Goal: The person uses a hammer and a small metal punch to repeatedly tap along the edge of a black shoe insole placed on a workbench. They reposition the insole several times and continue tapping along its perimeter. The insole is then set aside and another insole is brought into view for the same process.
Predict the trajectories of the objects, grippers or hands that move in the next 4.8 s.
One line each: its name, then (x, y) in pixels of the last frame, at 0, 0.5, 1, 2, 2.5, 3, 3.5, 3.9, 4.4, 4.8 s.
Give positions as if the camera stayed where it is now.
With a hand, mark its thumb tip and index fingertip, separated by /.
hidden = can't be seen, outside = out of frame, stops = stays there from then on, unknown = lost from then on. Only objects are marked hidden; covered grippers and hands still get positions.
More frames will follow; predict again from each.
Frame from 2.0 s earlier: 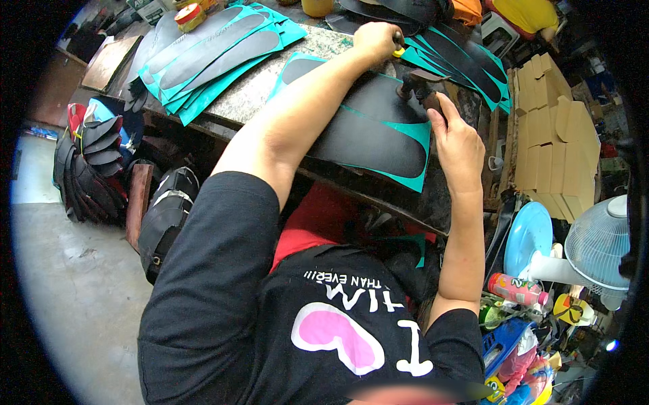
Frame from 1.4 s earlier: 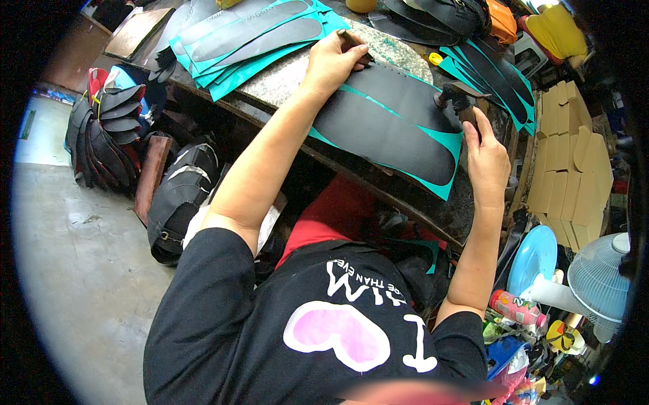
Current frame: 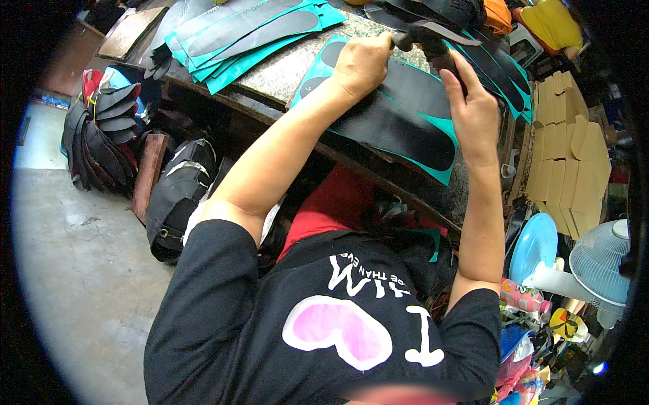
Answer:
hammer with black-wrapped head: (440, 58) (471, 54) (505, 60) (473, 87) (468, 50) (509, 58) (515, 57) (515, 60) (471, 84) (484, 60)
small metal punch: (389, 45) (393, 46) (388, 44) (354, 24) (385, 42) (378, 40) (380, 40) (380, 41) (350, 18) (363, 37)
left hand: (389, 52)/(383, 47) (394, 50)/(388, 44) (396, 49)/(391, 42) (364, 25)/(362, 26) (381, 49)/(377, 43) (386, 46)/(379, 39) (389, 45)/(384, 41) (389, 44)/(387, 45) (361, 15)/(361, 18) (373, 40)/(367, 37)
right hand: (450, 67)/(460, 47) (471, 72)/(483, 44) (495, 77)/(510, 53) (476, 100)/(481, 84) (468, 66)/(476, 39) (495, 72)/(504, 47) (510, 75)/(524, 50) (513, 83)/(518, 61) (474, 96)/(478, 84) (488, 77)/(492, 55)

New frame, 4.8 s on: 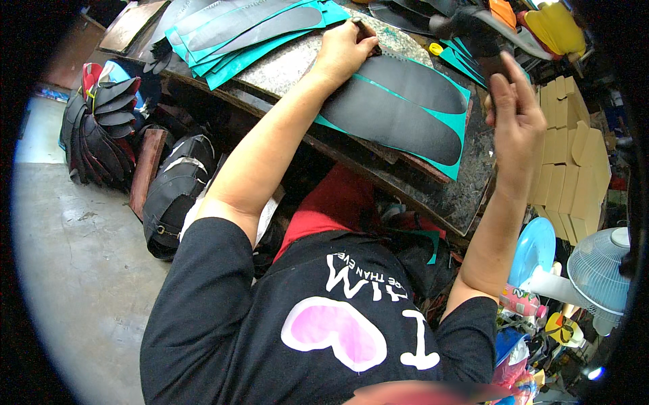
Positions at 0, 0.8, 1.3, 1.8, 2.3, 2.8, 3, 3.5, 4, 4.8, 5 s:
hammer with black-wrapped head: (491, 63) (446, 61) (483, 54) (473, 76) (459, 70) (538, 59) (484, 51) (486, 67) (463, 80) (465, 114) (471, 115)
small metal punch: (367, 35) (398, 46) (398, 42) (367, 33) (371, 35) (378, 38) (396, 42) (371, 35) (384, 36) (331, 15) (315, 21)
teal sheet with two black insoles: (391, 101) (391, 101) (391, 101) (391, 101) (391, 101) (391, 101) (391, 101) (391, 101) (391, 101) (380, 74) (372, 69)
left hand: (377, 39)/(371, 35) (397, 52)/(393, 45) (404, 51)/(396, 44) (378, 36)/(370, 35) (378, 33)/(376, 33) (387, 42)/(381, 38) (399, 51)/(391, 44) (380, 36)/(367, 33) (384, 37)/(380, 35) (332, 13)/(333, 13) (323, 21)/(323, 21)
right hand: (494, 81)/(499, 58) (458, 68)/(467, 46) (478, 68)/(491, 44) (478, 87)/(482, 73) (460, 81)/(468, 64) (539, 83)/(542, 55) (480, 68)/(486, 44) (490, 81)/(492, 64) (466, 92)/(473, 82) (460, 134)/(467, 132) (463, 125)/(471, 125)

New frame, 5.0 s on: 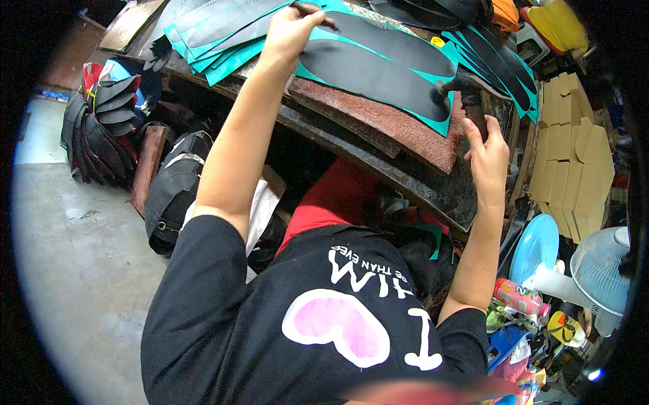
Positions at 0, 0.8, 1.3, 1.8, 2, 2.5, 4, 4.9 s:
hammer with black-wrapped head: (474, 109) (461, 109) (457, 139) (464, 107) (452, 114) (452, 109) (488, 101) (469, 111)
small metal punch: (314, 15) (322, 53) (331, 77) (299, 32) (295, 28) (353, 49) (367, 53) (383, 59)
teal sheet with two black insoles: (372, 62) (388, 99) (390, 93) (369, 69) (364, 66) (369, 71) stops
left hand: (322, 15)/(322, 15) (332, 52)/(331, 48) (339, 76)/(341, 72) (312, 31)/(310, 29) (311, 28)/(306, 25) (362, 50)/(361, 48) (375, 52)/(372, 51) (390, 63)/(387, 62)
right hand: (466, 119)/(473, 119) (454, 125)/(456, 124) (451, 149)/(463, 143) (457, 125)/(459, 118) (451, 128)/(461, 116) (453, 119)/(463, 102) (481, 119)/(496, 97) (463, 126)/(479, 106)

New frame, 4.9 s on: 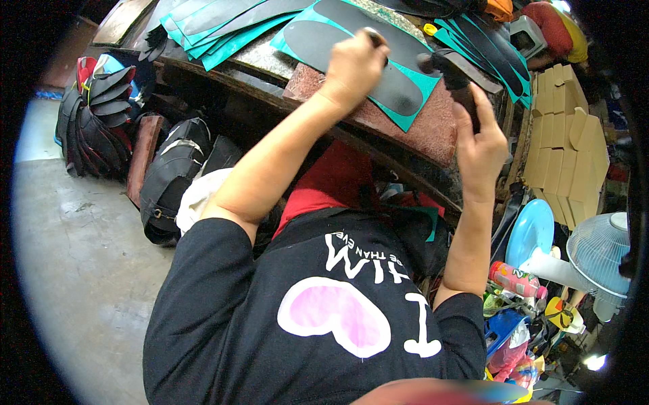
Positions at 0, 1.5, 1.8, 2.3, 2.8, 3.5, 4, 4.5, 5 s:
hammer with black-wrapped head: (461, 91) (455, 110) (449, 112) (449, 111) (450, 110) (526, 102) (455, 113) (454, 110) (460, 104)
small metal punch: (376, 43) (362, 36) (369, 38) (358, 33) (383, 44) (426, 63) (404, 12) outside (363, 39)
left hand: (384, 47)/(381, 46) (371, 40)/(368, 37) (379, 41)/(376, 39) (371, 34)/(370, 34) (393, 47)/(389, 45) (422, 72)/(420, 63) (417, 19)/(414, 17) (436, 9)/(433, 4) (373, 41)/(370, 40)
right hand: (456, 105)/(471, 86) (456, 123)/(464, 110) (448, 122)/(458, 109) (448, 122)/(459, 108) (449, 121)/(460, 107) (509, 116)/(523, 93) (452, 123)/(464, 108) (454, 121)/(464, 107) (459, 115)/(466, 102)

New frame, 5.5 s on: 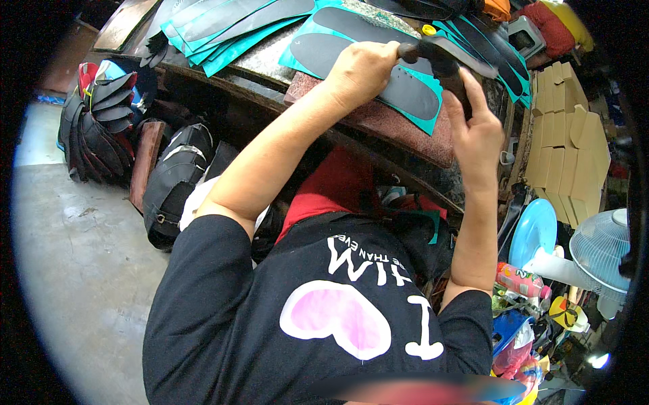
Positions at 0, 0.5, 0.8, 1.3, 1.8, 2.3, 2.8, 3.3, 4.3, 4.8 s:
hammer with black-wrapped head: (452, 81) (518, 90) (475, 93) (471, 95) (471, 99) (469, 101) (466, 102) (459, 85) (509, 104) (531, 109)
small metal punch: (396, 55) (384, 46) (372, 42) (395, 48) (415, 62) (419, 69) (363, 44) (392, 48) (406, 59) (405, 56)
left hand: (396, 59)/(390, 52) (392, 53)/(388, 46) (387, 45)/(383, 43) (395, 54)/(393, 49) (411, 65)/(406, 57) (418, 75)/(416, 66) (373, 46)/(369, 44) (390, 52)/(383, 45) (406, 67)/(400, 59) (412, 69)/(404, 58)
right hand: (460, 91)/(475, 69) (495, 98)/(509, 80) (471, 106)/(484, 90) (465, 107)/(480, 89) (471, 112)/(487, 95) (476, 115)/(495, 95) (464, 115)/(474, 102) (458, 97)/(472, 79) (483, 112)/(505, 89) (499, 115)/(516, 92)

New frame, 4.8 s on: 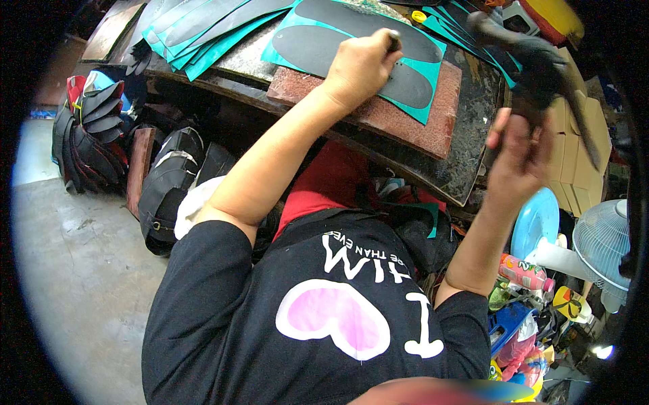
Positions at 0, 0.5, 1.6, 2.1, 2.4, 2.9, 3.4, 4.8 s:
hammer with black-wrapped head: (531, 97) (470, 91) (465, 81) (461, 80) (466, 85) (455, 77) (451, 77) (479, 93)
small metal punch: (393, 45) (357, 35) (367, 37) (385, 40) (358, 36) (378, 40) (393, 51) (291, 22)
left hand: (401, 57)/(392, 47) (366, 35)/(361, 33) (380, 41)/(376, 38) (387, 45)/(383, 38) (365, 36)/(361, 34) (380, 43)/(374, 37) (394, 54)/(385, 44) (302, 18)/(300, 18)
right hand: (496, 104)/(515, 79) (466, 104)/(475, 89) (460, 92)/(473, 80) (455, 95)/(471, 75) (462, 96)/(471, 83) (453, 87)/(467, 70) (461, 94)/(479, 70) (480, 108)/(489, 90)

